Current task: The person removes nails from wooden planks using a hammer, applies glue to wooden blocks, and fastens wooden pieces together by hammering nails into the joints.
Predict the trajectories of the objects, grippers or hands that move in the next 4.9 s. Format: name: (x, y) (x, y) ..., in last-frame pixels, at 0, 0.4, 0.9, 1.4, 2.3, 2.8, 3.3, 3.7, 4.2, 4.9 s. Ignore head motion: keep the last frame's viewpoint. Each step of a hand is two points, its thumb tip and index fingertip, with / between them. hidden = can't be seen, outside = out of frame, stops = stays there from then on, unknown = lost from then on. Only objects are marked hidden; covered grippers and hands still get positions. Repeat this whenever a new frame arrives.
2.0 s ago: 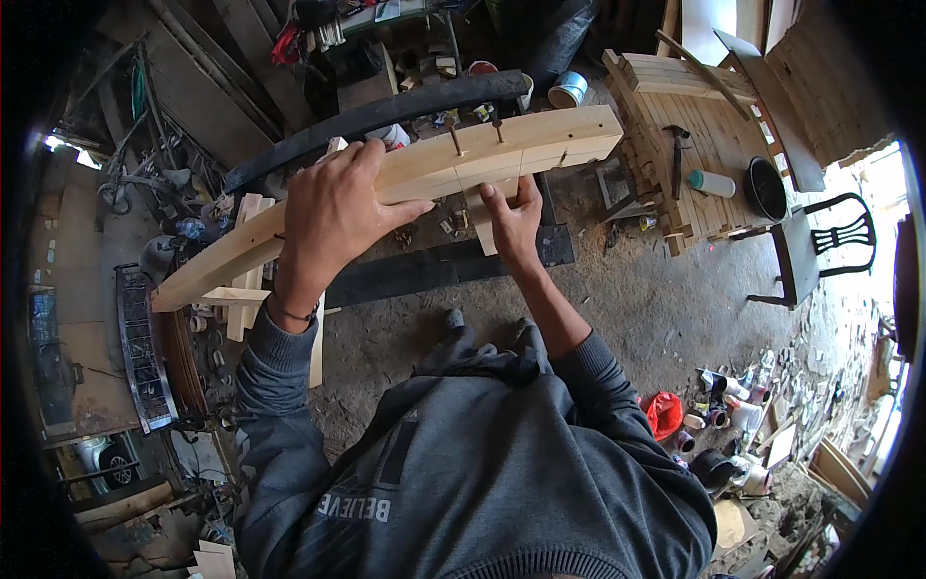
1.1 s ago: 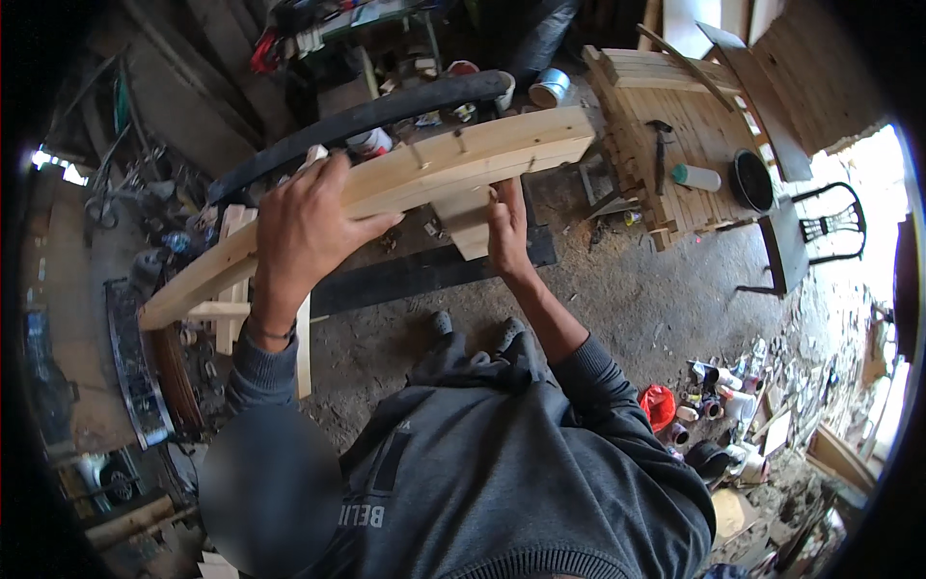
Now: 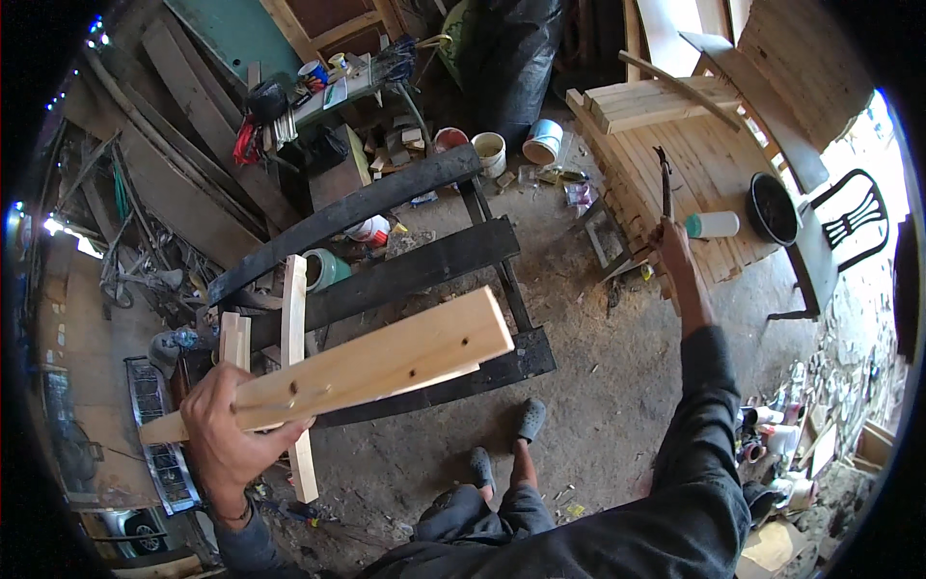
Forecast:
curved wooden frame with two legs: (311, 388) (272, 379) (235, 422) (227, 415) (227, 414) (228, 413) (228, 411) (223, 419) (193, 403) (214, 489)
claw hammer: (666, 191) (639, 368) (705, 565) (474, 578) hidden (467, 512) hidden hidden (778, 474) (795, 410)
left hand: (298, 428)/(249, 394) (309, 403)/(252, 373) (329, 431)/(268, 395) (321, 412)/(260, 378) (324, 413)/(261, 374) (323, 409)/(262, 371) (323, 411)/(262, 371) (310, 415)/(253, 381) (211, 430)/(164, 395) (252, 517)/(159, 467)
right hand: (650, 224)/(650, 228) (623, 379)/(622, 374) outside outside unknown

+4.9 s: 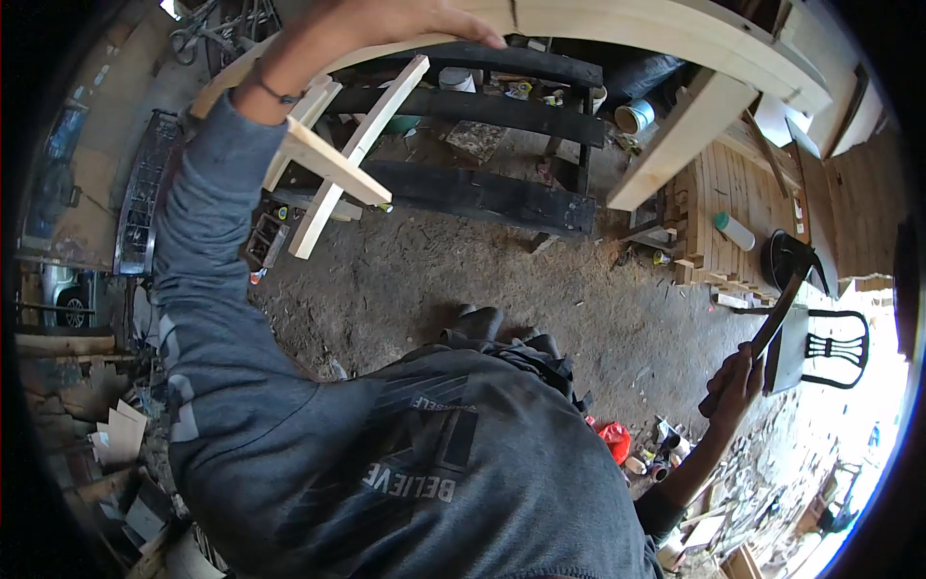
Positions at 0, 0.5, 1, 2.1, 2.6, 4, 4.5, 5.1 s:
curved wooden frame with two legs: (499, 14) (531, 58) (505, 78) (522, 77) (523, 64) (556, 78) stops
claw hammer: (770, 326) (737, 324) (721, 313) hidden (690, 280) (691, 210) (686, 241) (690, 219)
left hand: (496, 47)/outside (500, 94)/(482, 32) (485, 108)/(470, 54) (496, 102)/(478, 50) (500, 93)/(479, 45) (565, 112)/(537, 63) stops
right hand: (746, 348)/(738, 346) (717, 348)/(711, 352) (704, 341)/(699, 347) unknown

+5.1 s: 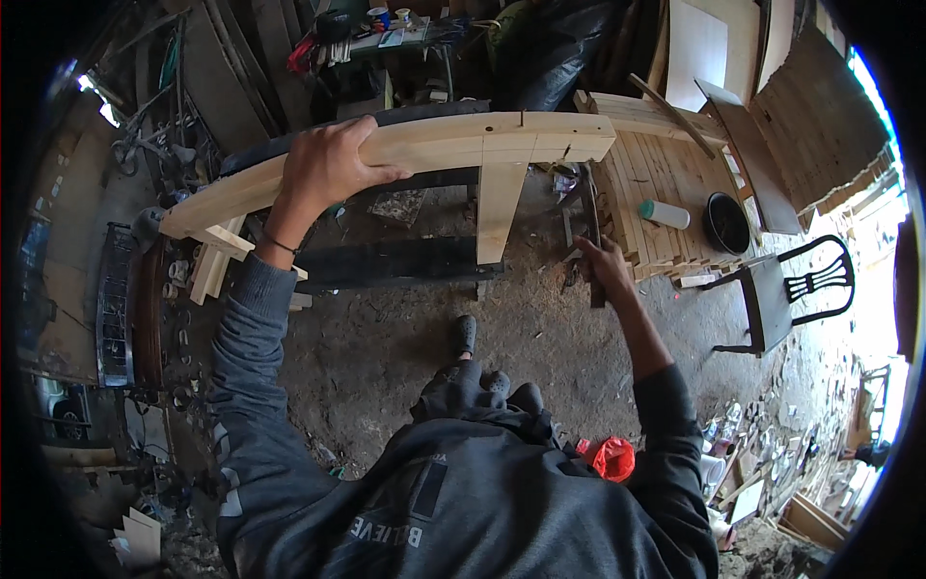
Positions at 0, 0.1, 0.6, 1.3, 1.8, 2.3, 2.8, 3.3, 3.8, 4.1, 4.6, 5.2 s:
curved wooden frame with two legs: (383, 149) (384, 150) (385, 149) (378, 153) (377, 151) (387, 144) (406, 138) (425, 135) (364, 141) (326, 157) (312, 175) (329, 178)
claw hammer: (590, 224) (571, 208) (567, 223) (794, 247) (592, 193) (599, 296) (598, 349) (619, 313) (726, 229) (716, 223) (710, 215) (721, 211)
left hand: (402, 176)/(365, 139) (402, 176)/(364, 139) (401, 176)/(363, 144) (404, 175)/(356, 149) (398, 182)/(355, 152) (414, 171)/(368, 141) (398, 166)/(355, 140) (356, 125)/(340, 129) (336, 92)/(325, 111) (312, 92)/(302, 117) (292, 109)/(285, 133) (299, 109)/(292, 131)
right hand: (574, 245)/(581, 251) (569, 233)/(579, 236) (571, 247)/(583, 249) (778, 254)/(769, 244) (643, 240)/(650, 231) (837, 250)/(841, 230) (584, 370)/(588, 377) (617, 330)/(624, 328) (722, 246)/(725, 249) (720, 243)/(724, 243) (715, 234)/(717, 238) (719, 226)/(721, 229)

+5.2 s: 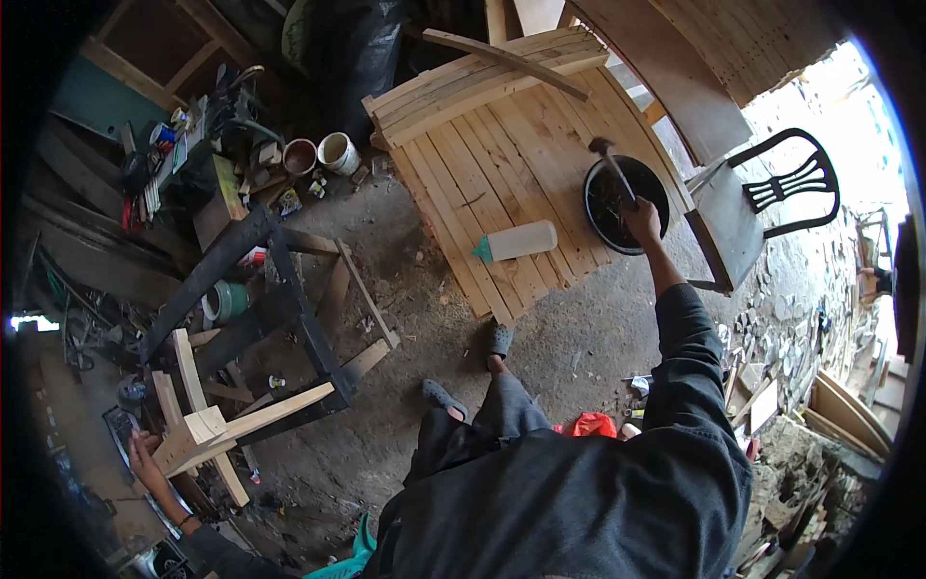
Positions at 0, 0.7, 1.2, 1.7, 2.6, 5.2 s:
curved wooden frame with two legs: (185, 443) (190, 439) (169, 483) stops
claw hammer: (619, 178) (381, 225) (142, 461) (146, 486) (207, 483) hidden
long metal nail: hidden (369, 325) (171, 482) (157, 461) (167, 439) (167, 441)
left hand: (135, 435)/(145, 435) (157, 433)/(158, 430) (170, 487)/(161, 470) (164, 464)/(160, 458) (162, 440)/(158, 436) (159, 441)/(156, 438)
right hand: (620, 204)/(625, 204) (362, 282)/(352, 256) (157, 475)/(154, 463) (174, 502)/(158, 472) (235, 510)/(228, 494) unknown

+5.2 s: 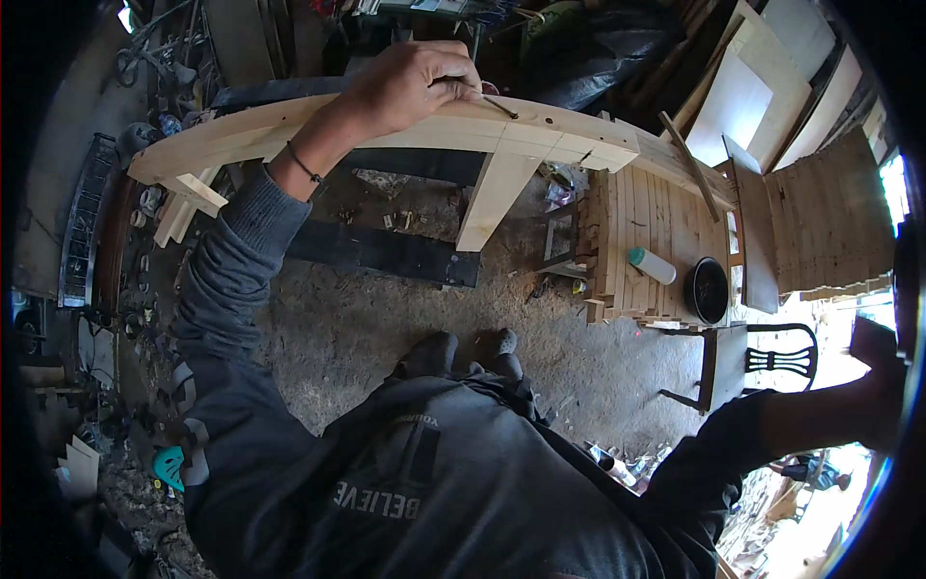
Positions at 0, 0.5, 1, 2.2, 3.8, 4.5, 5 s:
curved wooden frame with two legs: (376, 124) (376, 124) (407, 111) (390, 157) stops
claw hammer: (875, 345) (638, 208) (666, 299) (646, 264) (841, 283) (867, 299) (595, 274)
long metal nail: (495, 104) (503, 110) (474, 55) (530, 143) (526, 141) (527, 139) (523, 131)
left hand: (471, 91)/(472, 86) (481, 100)/(477, 92) (444, 70)/(448, 60) (505, 137)/(508, 129) (495, 135)/(493, 127) (508, 131)/(505, 121) (492, 123)/(487, 115)
right hand: (893, 323)/(891, 289) (636, 243)/(643, 232) (655, 327)/(650, 330) (632, 296)/(630, 286) (812, 310)/(821, 285) (783, 285)/(778, 260) (606, 316)/(615, 302)

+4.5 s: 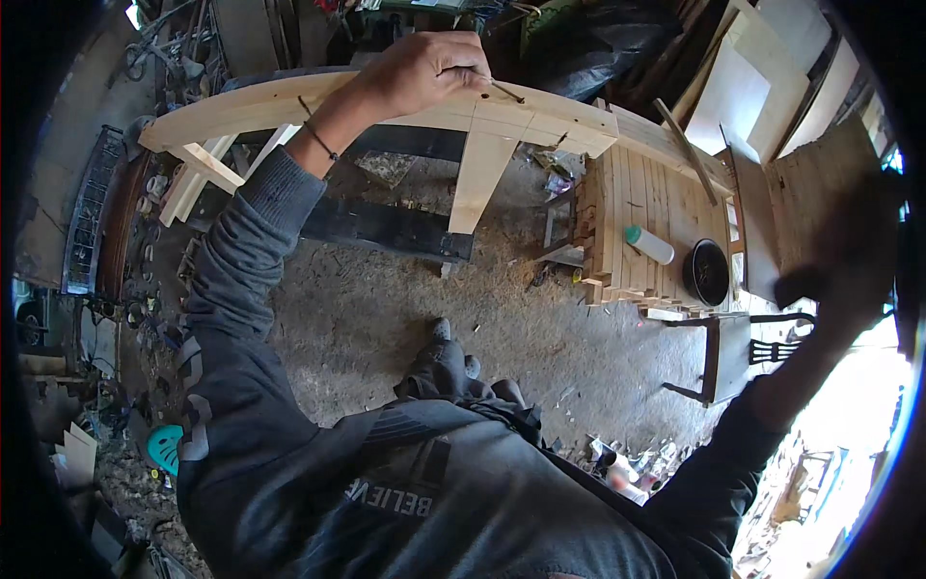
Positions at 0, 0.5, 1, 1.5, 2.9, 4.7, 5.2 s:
curved wooden frame with two legs: (373, 104) (373, 104) (377, 105) (288, 118) (304, 113) (306, 93) (306, 93)
claw hammer: (861, 217) (579, 218) (569, 372) (569, 308) (556, 146) (554, 151) hidden
long metal nail: (503, 90) (501, 84) hidden hidden hidden (462, 79) (475, 82)
left hand: (486, 83)/(483, 75) (472, 77)/(468, 72) (393, 96)/(391, 112) outside (250, 168)/(264, 166) (441, 69)/(446, 66) (450, 68)/(454, 66)
right hand: (769, 212)/(762, 191) (591, 259)/(602, 248) (558, 377)/(550, 387) (550, 316)/(548, 307) (533, 137)/(533, 134) (574, 203)/(583, 192) unknown

